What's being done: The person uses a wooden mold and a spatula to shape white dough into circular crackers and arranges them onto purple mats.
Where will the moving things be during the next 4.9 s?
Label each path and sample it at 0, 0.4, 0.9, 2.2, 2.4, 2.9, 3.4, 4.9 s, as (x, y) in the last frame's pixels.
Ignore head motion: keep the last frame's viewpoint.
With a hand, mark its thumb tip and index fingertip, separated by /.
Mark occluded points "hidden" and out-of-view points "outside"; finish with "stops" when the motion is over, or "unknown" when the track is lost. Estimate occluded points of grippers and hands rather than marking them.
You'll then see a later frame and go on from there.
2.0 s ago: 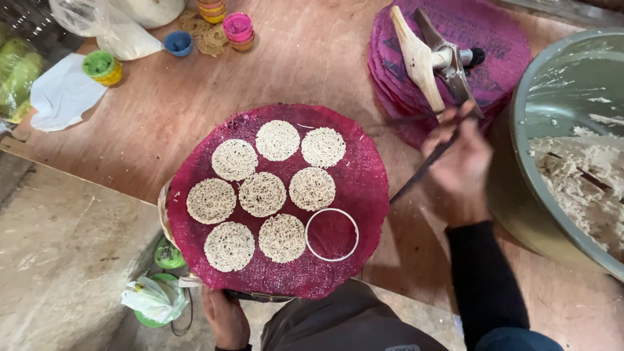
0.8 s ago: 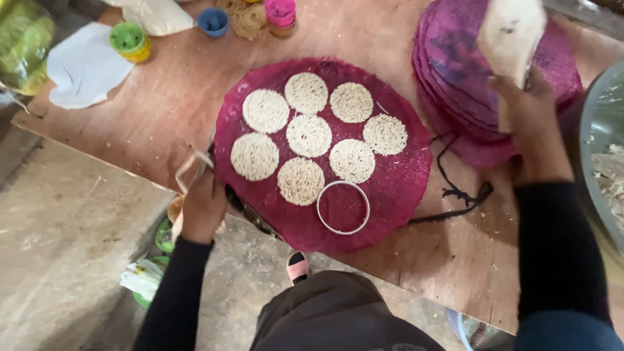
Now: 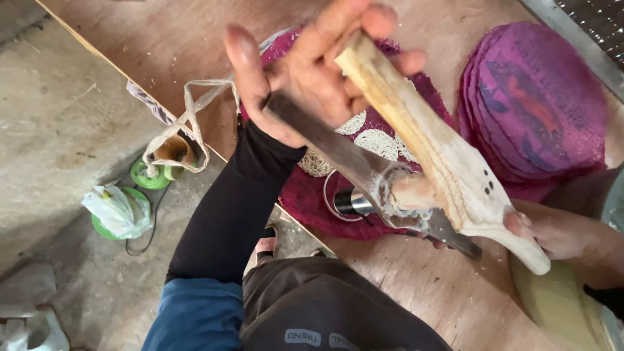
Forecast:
light wooden press plunger: (458, 175) (457, 158) (431, 166) (375, 158) (395, 168) (393, 156) (379, 128) (560, 173)
dark wooden mold with metal barrel: (388, 190) (385, 178) (379, 183) (338, 169) (353, 178) (359, 160) (331, 143) (475, 174)
left hand: (220, 27)/outside (268, 42)/(336, 31) (277, 69)/(317, 61) (260, 100)/(243, 55) (255, 89)/(274, 66) (244, 46)/(300, 21) (391, 165)/(386, 121) (486, 209)/(453, 186)
right hand: (515, 214)/(472, 209) (512, 183)/(465, 202) (481, 190)/(450, 208) (422, 187)/(427, 203) (431, 196)/(443, 210) (436, 191)/(434, 197) (459, 173)/(418, 167) (623, 276)/(532, 245)

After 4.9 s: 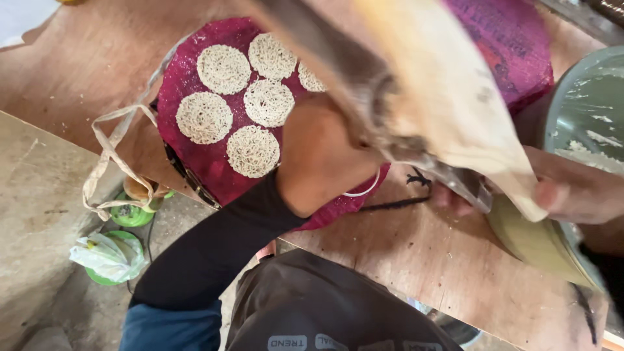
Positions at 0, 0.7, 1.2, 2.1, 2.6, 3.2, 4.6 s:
light wooden press plunger: (453, 98) (382, 135) (393, 139) (369, 133) (363, 122) (374, 99) (185, 92)
dark wooden mold with metal barrel: (380, 122) (353, 159) (361, 163) (341, 150) (321, 125) (320, 95) (112, 136)
white plastic ring: (356, 175) (356, 175) (356, 175) (356, 175) (356, 175) (356, 175) (437, 129)
left hand: (399, 155)/(368, 140) (229, 30)/(253, 70) (251, 58)/(261, 81) (236, 55)/(246, 81) (235, 34)/(248, 63) (398, 141)/(394, 104) (250, 119)/(215, 90)
right hand: (541, 185)/(465, 177) (432, 148)/(419, 188) (448, 154)/(467, 199) (412, 151)/(457, 191) (413, 148)/(439, 169) (474, 132)/(422, 153) (445, 156)/(477, 100)

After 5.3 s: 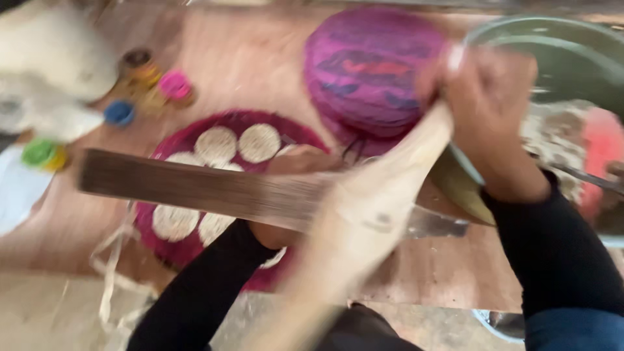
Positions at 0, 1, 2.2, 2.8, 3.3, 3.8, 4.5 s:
light wooden press plunger: (361, 219) outside (606, 48) outside outside outside (508, 3)
dark wooden mold with metal barrel: (283, 200) (477, 108) (316, 32) (324, 70) (443, 135) (455, 135) (460, 113)
long thin metal spatula: hidden hidden outside (598, 162) (586, 164) outside outside
left hand: (363, 207)/(378, 168) outside (473, 32)/outside (474, 31)/(447, 3) (539, 57)/(508, 34) (535, 69)/(519, 45) (539, 58)/(517, 31)
right hand: (437, 55)/(424, 99) outside (542, 133)/(553, 101) (548, 162)/(570, 161) (547, 158)/(551, 161) outside outside

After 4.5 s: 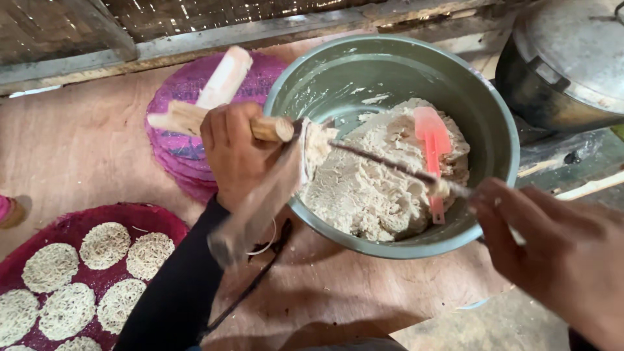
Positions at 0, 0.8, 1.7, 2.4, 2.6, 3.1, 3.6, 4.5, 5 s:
light wooden press plunger: (210, 112) (218, 122) (245, 284) (310, 234) (301, 254) (197, 126) (206, 145) stops
dark wooden mold with metal barrel: (302, 156) (303, 132) (82, 309) (280, 291) (300, 294) (264, 214) (227, 133) stops
long thin metal spatula: (405, 171) (361, 169) (241, 219) stops
pink plastic cup: (3, 207) (3, 207) (3, 207) (3, 207) (3, 207) (3, 207) (3, 207) outside (40, 233)
pink plastic cup: hidden hidden hidden (2, 205) (2, 205) (2, 205) (2, 205) (4, 317) (54, 243)
reddish-brown plastic cup: (3, 209) (3, 209) (3, 209) (3, 209) (3, 209) (3, 209) (3, 209) (51, 316) outside
left hand: (295, 129)/(258, 116) (311, 144)/(294, 114) (124, 241)/(138, 210) (256, 344)/(230, 335) (258, 349)/(229, 325) outside outside outside outside
right hand: (475, 218)/(469, 203) (380, 199)/(378, 207) (289, 257)/(230, 298) (332, 330)/(299, 241) (319, 329)/(300, 256) (178, 196)/(189, 156) (28, 181)/(29, 166) outside outside

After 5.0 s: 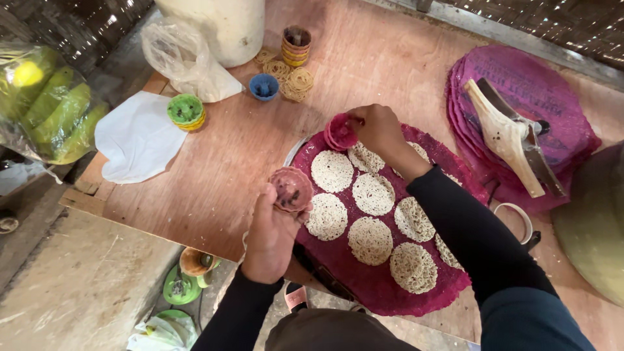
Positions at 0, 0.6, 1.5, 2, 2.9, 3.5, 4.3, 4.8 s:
white cloth strap: (267, 265) (267, 265) (267, 265) (267, 265) (267, 265) (236, 236) (242, 250) (242, 250)
pink plastic cup: (343, 128) (414, 125) (431, 156) stops
reddish-brown plastic cup: (290, 189) (290, 193) (435, 264) (447, 288) (443, 279) (443, 279) hidden hidden
yellow-orange plastic cup: hidden hidden (447, 260) (439, 272) (366, 274) (350, 268) stops
dark woven bamboo tray: hidden hidden hidden hidden hidden hidden outside (397, 140)
left hand: (269, 186)/(294, 181) (276, 187)/(300, 181) (450, 248)/(469, 247) (435, 268)/(446, 258) (334, 287)/(307, 246) (224, 238)/(219, 239) (197, 166)/(187, 160) (264, 160)/(265, 127)
right hand: (350, 123)/(347, 116) (427, 118)/(426, 111) (473, 251)/(467, 236) (478, 276)/(476, 265) (370, 259)/(362, 254) (302, 112)/(304, 110) outside (461, 233)/(471, 215)

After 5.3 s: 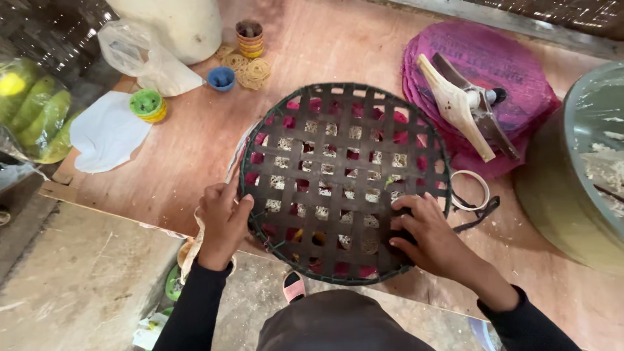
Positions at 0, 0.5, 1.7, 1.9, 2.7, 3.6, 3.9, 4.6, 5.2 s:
light wooden press plunger: (453, 105) (453, 105) (260, 228) (194, 249) (102, 207) (188, 201) (329, 184) (388, 171) (381, 198)
dark wooden mold with metal barrel: (481, 103) (481, 103) hidden hidden (176, 222) (103, 229) (278, 206) (350, 208) (342, 222)
white plastic ring: (469, 190) (469, 190) (469, 190) (469, 190) (469, 190) (312, 208) (298, 209) (254, 211) (254, 211)
dark woven bamboo tray: (343, 183) (331, 185) (344, 196) stops
purple mat with printed logo: (478, 80) (478, 80) (478, 80) (490, 80) (368, 162) (346, 157) stops
left hand: (250, 201)/(239, 174) (243, 195)/(225, 175) (332, 197)/(302, 163) (268, 212)/(226, 195) (159, 204)/(119, 194) (233, 200)/(199, 177) (295, 204)/(273, 176) (126, 118)/(167, 109) (159, 134)/(182, 147)
right hand: (395, 244)/(397, 231) (414, 216)/(414, 200) (472, 105)/(480, 89) (464, 109)/(470, 107) (377, 237)/(375, 225) (346, 228)/(338, 215) (383, 196)/(364, 169) (419, 178)/(422, 211) (399, 191)/(417, 215)

